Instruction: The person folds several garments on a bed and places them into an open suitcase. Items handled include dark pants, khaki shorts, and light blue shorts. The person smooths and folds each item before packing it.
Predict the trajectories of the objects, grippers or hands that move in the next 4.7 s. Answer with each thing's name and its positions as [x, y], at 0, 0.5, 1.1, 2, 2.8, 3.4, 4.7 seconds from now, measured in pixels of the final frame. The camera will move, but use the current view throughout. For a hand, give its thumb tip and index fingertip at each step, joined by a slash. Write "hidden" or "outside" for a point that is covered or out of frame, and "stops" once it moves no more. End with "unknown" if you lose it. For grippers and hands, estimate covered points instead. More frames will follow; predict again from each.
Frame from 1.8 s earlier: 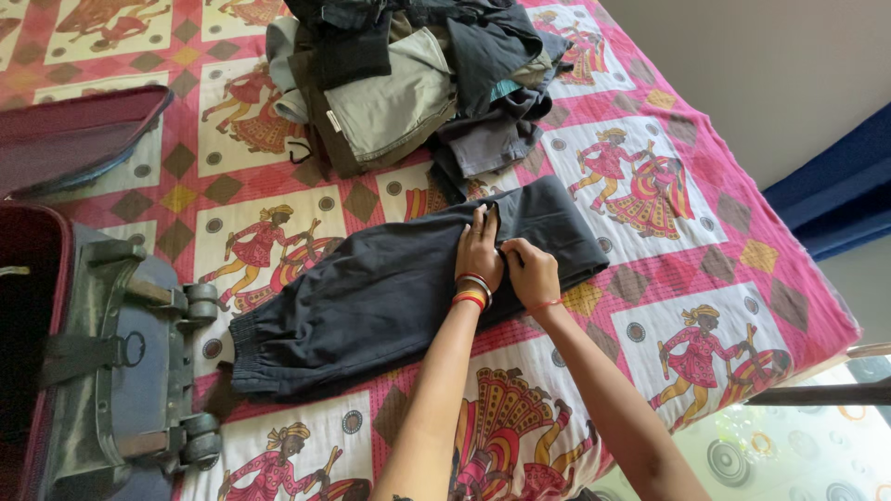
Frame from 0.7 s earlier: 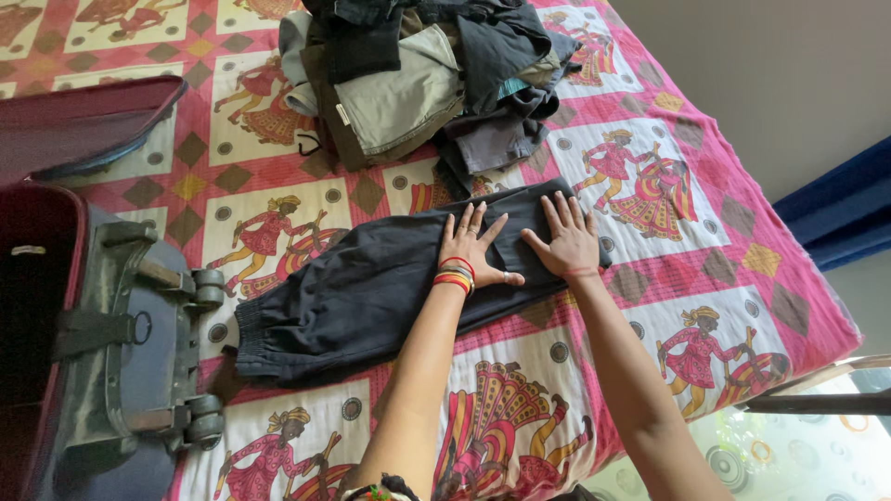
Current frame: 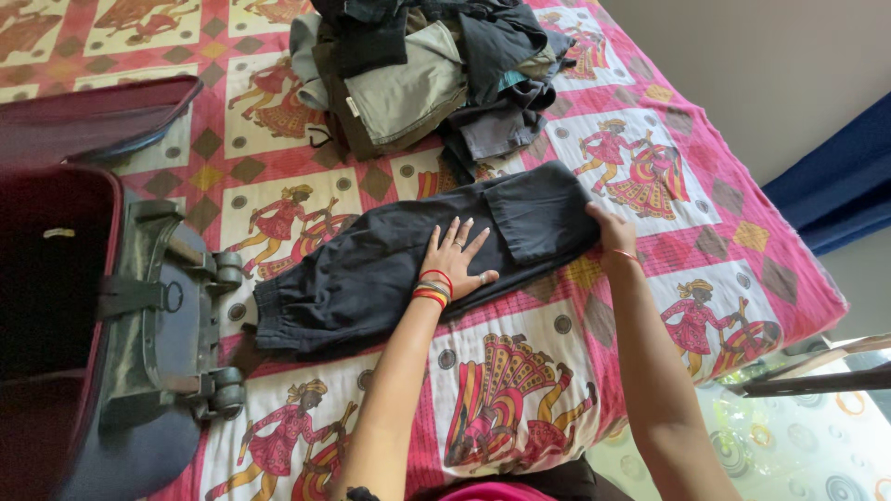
dark gray elastic-waist pants: [425, 262] [427, 258] [392, 266] [390, 264] [376, 266] [425, 258] [398, 272]
left hand: [497, 275]/[485, 226] [446, 243]/[456, 229] [404, 261]/[405, 241] [418, 262]/[397, 222] [414, 261]/[376, 220] [467, 259]/[429, 219] [355, 251]/[340, 262]
right hand: [589, 206]/[591, 221] [538, 215]/[546, 201] [426, 300]/[408, 271] [400, 248]/[405, 215] [455, 239]/[479, 227] [513, 223]/[521, 216] [364, 300]/[366, 254]

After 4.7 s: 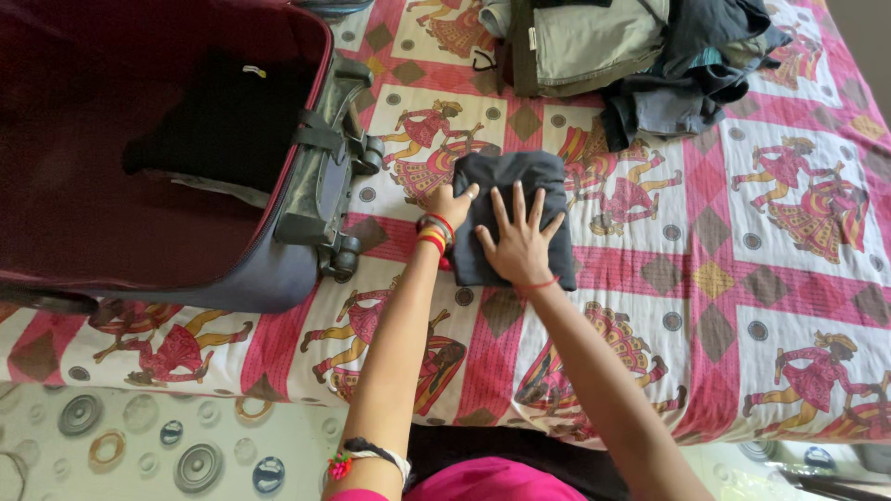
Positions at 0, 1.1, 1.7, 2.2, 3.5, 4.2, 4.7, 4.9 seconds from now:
dark gray elastic-waist pants: [512, 218] [497, 204] [513, 219] [509, 217] stops
left hand: [477, 186]/[457, 193] [462, 181]/[468, 190] [491, 220]/[483, 185] [475, 226]/[438, 193] [460, 201]/[459, 214] [454, 202]/[452, 206] [459, 208]/[459, 211] [459, 214]/[456, 217]
right hand: [480, 228]/[498, 187] [486, 249]/[476, 202] [551, 199]/[579, 170] [493, 228]/[510, 187] [462, 275]/[480, 204] [571, 196]/[542, 199] [563, 203]/[538, 205] [554, 208]/[535, 214]

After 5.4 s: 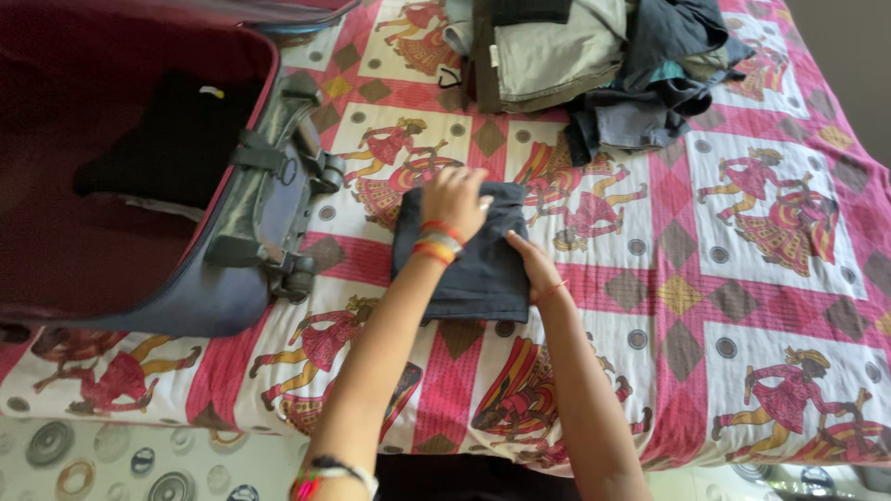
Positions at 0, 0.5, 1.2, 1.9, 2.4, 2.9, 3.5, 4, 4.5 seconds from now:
dark gray elastic-waist pants: [464, 252] [459, 256] [463, 257] [470, 250] [459, 253] [388, 165] [171, 109] [204, 155] [203, 154]
left hand: [488, 201]/[483, 175] [520, 190]/[519, 186] [512, 203]/[511, 175] [435, 240]/[410, 233] [404, 236]/[431, 246] [324, 160]/[352, 149] [117, 134]/[143, 128] [197, 184]/[189, 189] [171, 175]/[55, 149]
right hand: [508, 232]/[496, 240] [505, 242]/[500, 244] [512, 241]/[497, 248] [537, 239]/[500, 242] [520, 250]/[498, 245] [475, 139]/[454, 124] [233, 88]/[228, 55] [247, 110]/[228, 101] [243, 124]/[247, 102]

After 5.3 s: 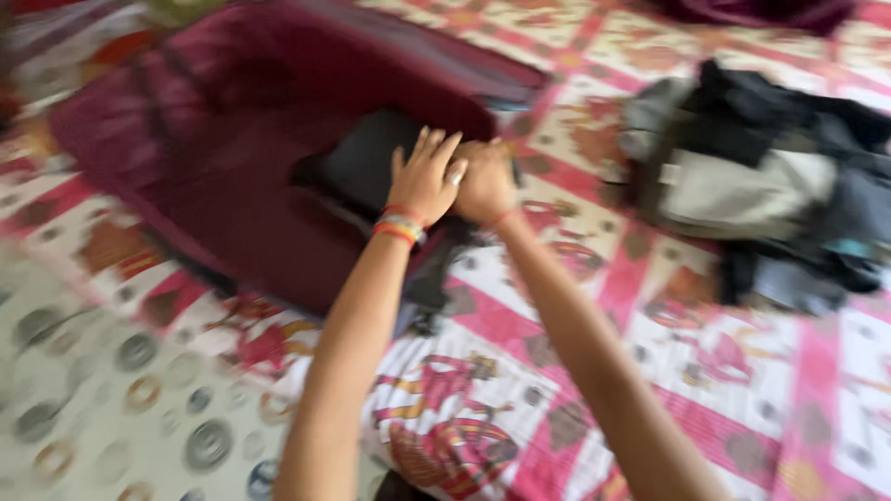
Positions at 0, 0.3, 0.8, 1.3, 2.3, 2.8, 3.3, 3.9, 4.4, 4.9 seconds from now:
black jeans: [794, 132] [794, 132] [794, 132] [794, 132] [787, 222] [734, 241] [690, 239] [679, 267] [669, 285] [697, 295]
left hand: [462, 171]/[457, 137] [563, 256]/[568, 218] [665, 317]/[654, 284] [677, 314]/[671, 279] [652, 339]/[648, 317] [622, 333]/[620, 332] [597, 276]/[596, 270] [591, 305]/[598, 295] [591, 256]/[580, 260] [619, 304]/[606, 268]
right hand: [449, 172]/[448, 155] [505, 238]/[514, 199] [654, 303]/[678, 282] [820, 235]/[887, 228] [618, 367]/[622, 356] [754, 312]/[831, 282] [639, 361]/[631, 339] [712, 340]/[713, 339] [743, 279]/[711, 266] [870, 329]/[880, 317]

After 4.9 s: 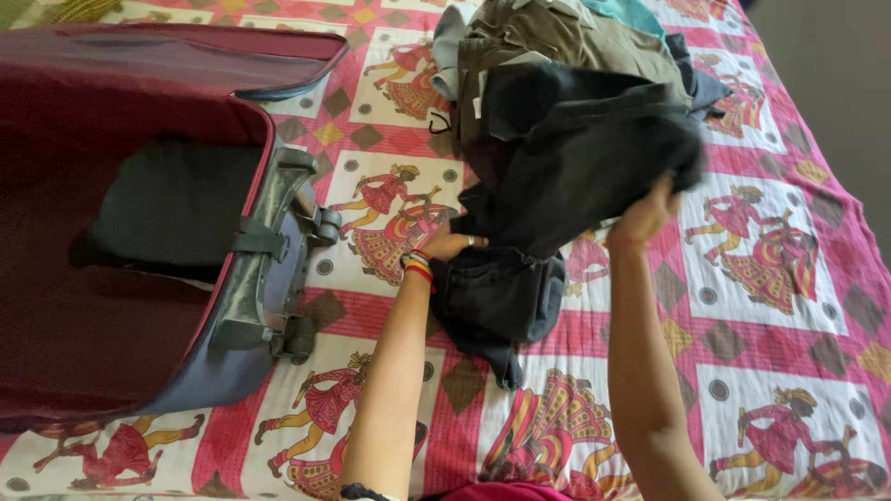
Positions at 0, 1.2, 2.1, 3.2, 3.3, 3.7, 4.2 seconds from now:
black jeans: [543, 202] [459, 223] [475, 246] [495, 265] [496, 269] [504, 271] [506, 277]
left hand: [484, 239]/[465, 209] [345, 241]/[339, 239] [328, 264]/[304, 248] [332, 267]/[296, 236] [333, 266]/[297, 235] [335, 262]/[304, 247] [475, 243]/[450, 201]
right hand: [667, 179]/[674, 164] [622, 237]/[617, 221] [820, 254]/[820, 260] [818, 304]/[861, 296] [816, 309]/[851, 311] [825, 334]/[821, 317] [606, 257]/[650, 222]

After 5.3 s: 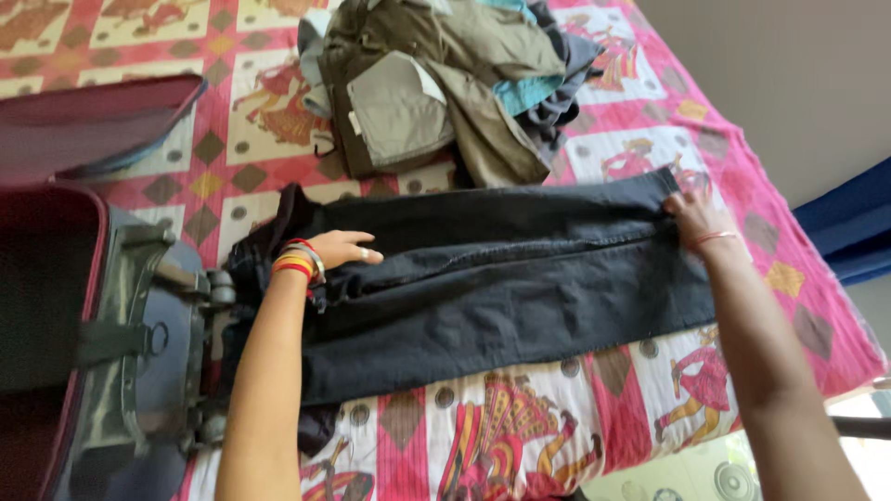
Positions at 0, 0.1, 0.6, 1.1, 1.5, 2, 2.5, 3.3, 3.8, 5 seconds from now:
black jeans: [466, 278] [466, 280] [465, 288] [454, 282] [468, 282] [461, 312] [480, 314] [486, 300] [475, 307] [477, 300]
left hand: [371, 262]/[367, 234] [353, 244]/[348, 218] [317, 238]/[324, 218] [255, 238]/[265, 209] [285, 340]/[287, 329] [272, 356]/[281, 336] [282, 308]/[286, 298] [278, 308]/[285, 291] [272, 316]/[275, 311] [280, 355]/[281, 355]
right hand: [697, 203]/[686, 189] [693, 219]/[668, 202] [664, 215]/[646, 189] [751, 190]/[750, 189] [720, 254]/[721, 233] [484, 285]/[478, 277] [329, 399]/[319, 376] [349, 340]/[341, 335] [313, 344]/[325, 326] [341, 340]/[356, 331]

